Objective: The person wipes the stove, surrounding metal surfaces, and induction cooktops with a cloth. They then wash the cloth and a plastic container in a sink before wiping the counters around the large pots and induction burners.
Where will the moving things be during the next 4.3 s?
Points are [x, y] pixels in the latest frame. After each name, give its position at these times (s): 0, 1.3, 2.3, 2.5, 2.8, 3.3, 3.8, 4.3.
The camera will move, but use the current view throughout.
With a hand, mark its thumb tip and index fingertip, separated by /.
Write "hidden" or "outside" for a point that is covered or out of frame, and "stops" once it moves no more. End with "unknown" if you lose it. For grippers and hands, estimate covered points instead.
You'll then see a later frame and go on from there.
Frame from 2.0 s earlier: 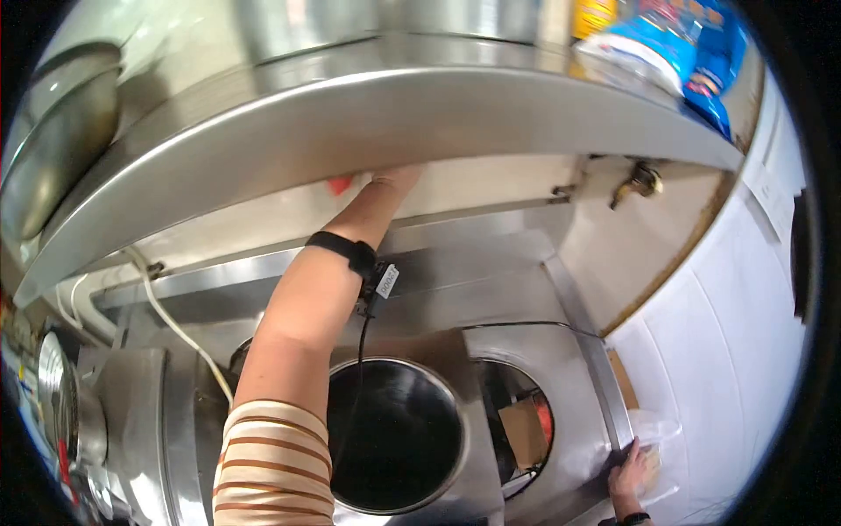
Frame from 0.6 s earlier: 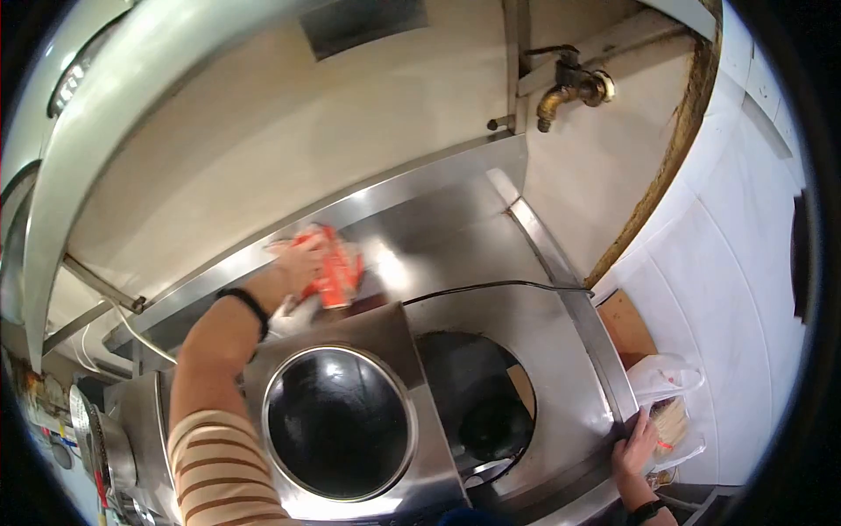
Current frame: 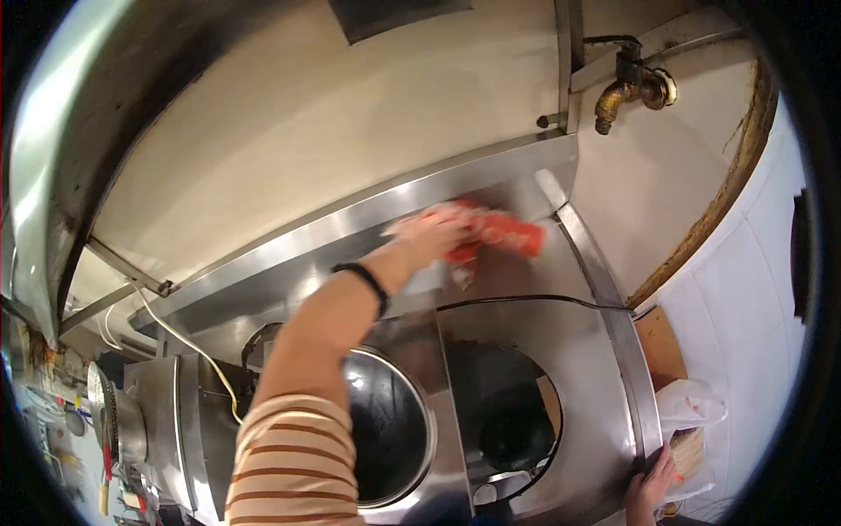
red patterned cloth: [481, 231] [214, 460] [422, 275] [367, 292] [430, 298] [578, 318] [600, 389] [510, 247]
left hand: [440, 253]/[468, 236] [206, 489]/[235, 454] [287, 493]/[282, 489] [290, 494]/[285, 488] [289, 501]/[285, 484] [291, 512]/[289, 500] stops
right hand: [645, 480]/[670, 444] outside/[561, 506] [414, 269]/[404, 263] [368, 289]/[354, 288] [448, 285]/[414, 295] [590, 285]/[582, 277] [618, 386]/[618, 366] [525, 255]/[518, 237]

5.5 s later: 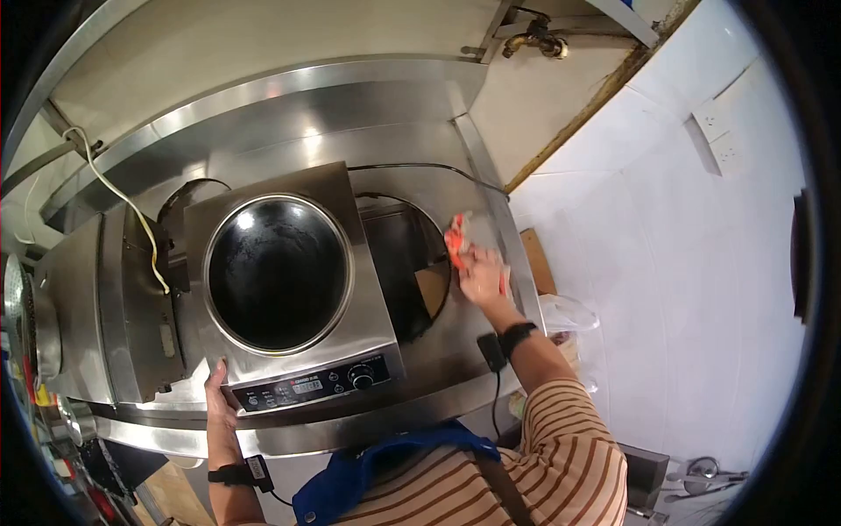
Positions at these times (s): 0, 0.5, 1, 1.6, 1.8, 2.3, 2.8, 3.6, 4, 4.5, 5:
red patterned cloth: [463, 246] [434, 360] [396, 274] [486, 196] [480, 176] [510, 145] [345, 119] [441, 217] [459, 133] [318, 133] [368, 301]
steel induction wok cooktop: [282, 287] [282, 287] [287, 285] [387, 202] [383, 190] [388, 186] stops
left hand: [220, 362]/[229, 357] [218, 364]/[229, 360] [221, 362]/[221, 353] [315, 255]/[320, 253] [316, 231]/[318, 232] [326, 300]/[301, 276] [341, 309]/[294, 263] [347, 307]/[287, 259] [347, 310]/[296, 256] [344, 307]/[293, 254] [334, 299]/[292, 265]
right hand: [462, 270]/[458, 259] [435, 349]/[426, 346] [394, 277]/[389, 271] [483, 199]/[477, 193] [480, 180]/[474, 175] [528, 126]/[524, 112] [322, 121]/[325, 105] [448, 239]/[440, 224] [466, 143]/[464, 132] [306, 145]/[303, 141] [379, 323]/[365, 310]

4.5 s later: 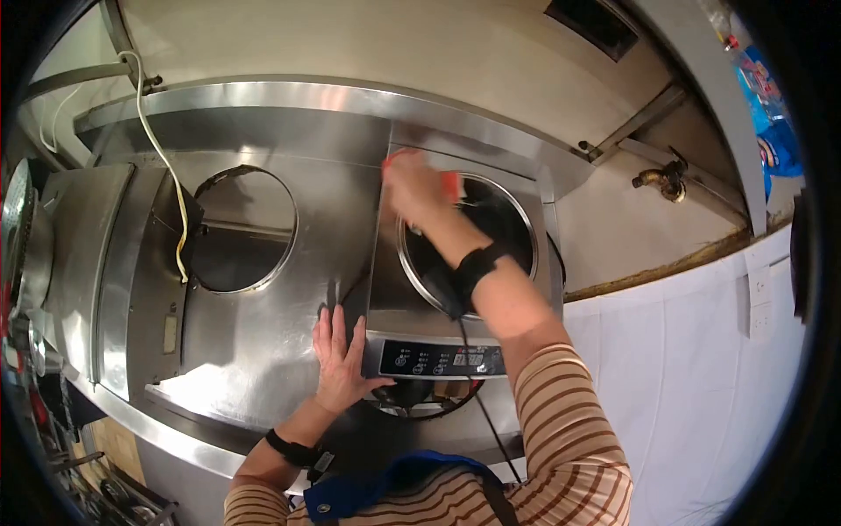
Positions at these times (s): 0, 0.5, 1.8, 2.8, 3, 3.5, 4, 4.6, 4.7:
red patterned cloth: [418, 181] [420, 389] [531, 194] [519, 406] [430, 437] [405, 460] [535, 404] [312, 436] [244, 426]
left hand: [388, 381]/[357, 318] [383, 374]/[357, 337] [400, 386]/[408, 322] [281, 432]/[249, 410] [272, 455]/[252, 435] [264, 455]/[258, 438] [309, 468]/[311, 452] [173, 452]/[163, 437] [157, 453]/[147, 438]
right hand: [401, 190]/[399, 183] [421, 412]/[414, 398] [494, 169]/[493, 168] [506, 411]/[507, 401] [409, 443]/[409, 433] [425, 463]/[418, 451] [519, 434]/[522, 426] [263, 441]/[273, 440] [203, 424]/[205, 422]

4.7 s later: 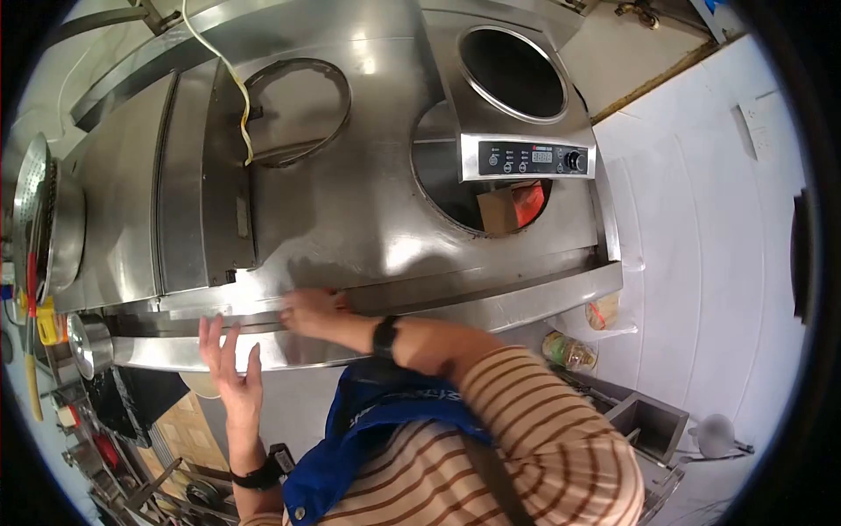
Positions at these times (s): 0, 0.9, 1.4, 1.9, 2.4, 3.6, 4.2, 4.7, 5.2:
red patterned cloth: [336, 301] [443, 250] [351, 34] [409, 74] [289, 294] [305, 193] [485, 263] [527, 259] [443, 281]
left hand: [250, 349]/[237, 327] [212, 334]/[197, 315] [226, 332]/[206, 319] [227, 331]/[204, 319] [228, 340]/[213, 330] [231, 342]/[212, 331] [231, 343]/[216, 331] [225, 351]/[212, 338] [153, 404]/[145, 397]
right hand: [291, 317]/[292, 315] [434, 273]/[426, 257] [347, 54]/[334, 43] [393, 101]/[394, 82] [308, 316]/[288, 316] [291, 203]/[286, 185] [510, 256]/[503, 238] [478, 273]/[485, 270] [386, 285]/[401, 282]

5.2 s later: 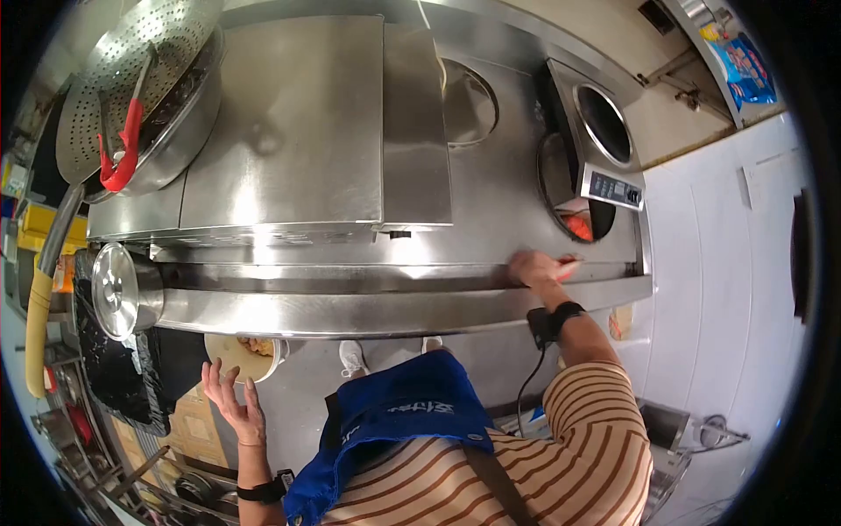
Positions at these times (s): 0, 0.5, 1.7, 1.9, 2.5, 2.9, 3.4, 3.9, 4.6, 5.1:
red patterned cloth: [562, 266] [268, 288] [487, 268] [487, 259] [430, 270] [439, 249] [221, 274] [388, 192] [378, 209] [288, 55]
left hand: [248, 380]/[237, 369] [228, 379]/[221, 368] [349, 337]/[348, 325] [362, 345]/[365, 333] [331, 373]/[331, 359] [258, 393]/[251, 385] [188, 414]/[181, 409] [185, 383]/[179, 375] [101, 179]/[127, 166] [84, 174]/[101, 163]
right hand: [516, 266]/[523, 266] [277, 304]/[266, 291] [462, 296]/[462, 286] [458, 256]/[459, 248] [429, 259]/[430, 255] [427, 256]/[444, 243] [225, 270]/[228, 267] [438, 118]/[410, 109] [411, 188]/[405, 170] [288, 70]/[289, 57]

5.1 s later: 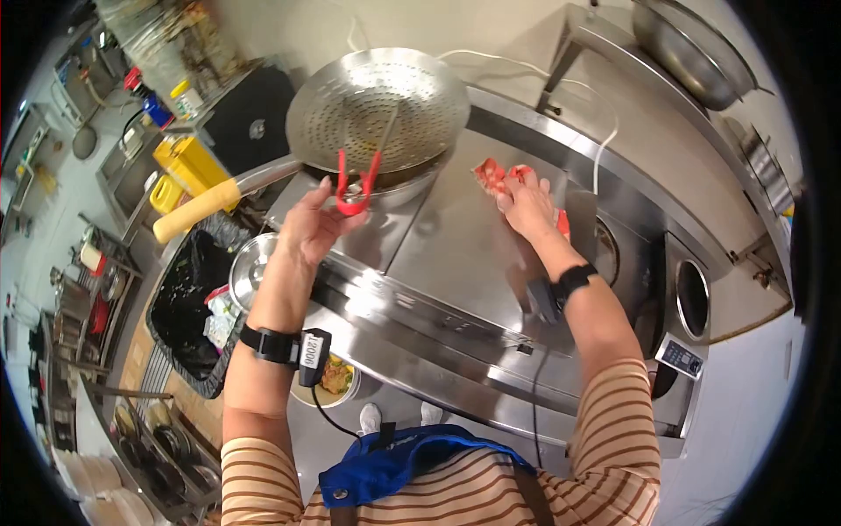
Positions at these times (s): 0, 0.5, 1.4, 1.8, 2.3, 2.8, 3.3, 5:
red patterned cloth: [510, 187] [340, 323] outside outside outside outside outside hidden
left hand: [325, 181]/[343, 182] [227, 325]/[230, 312] [426, 500]/[431, 492] outside outside outside outside unknown
right hand: [507, 199]/[508, 188] [327, 335]/[327, 343] outside outside outside outside outside unknown

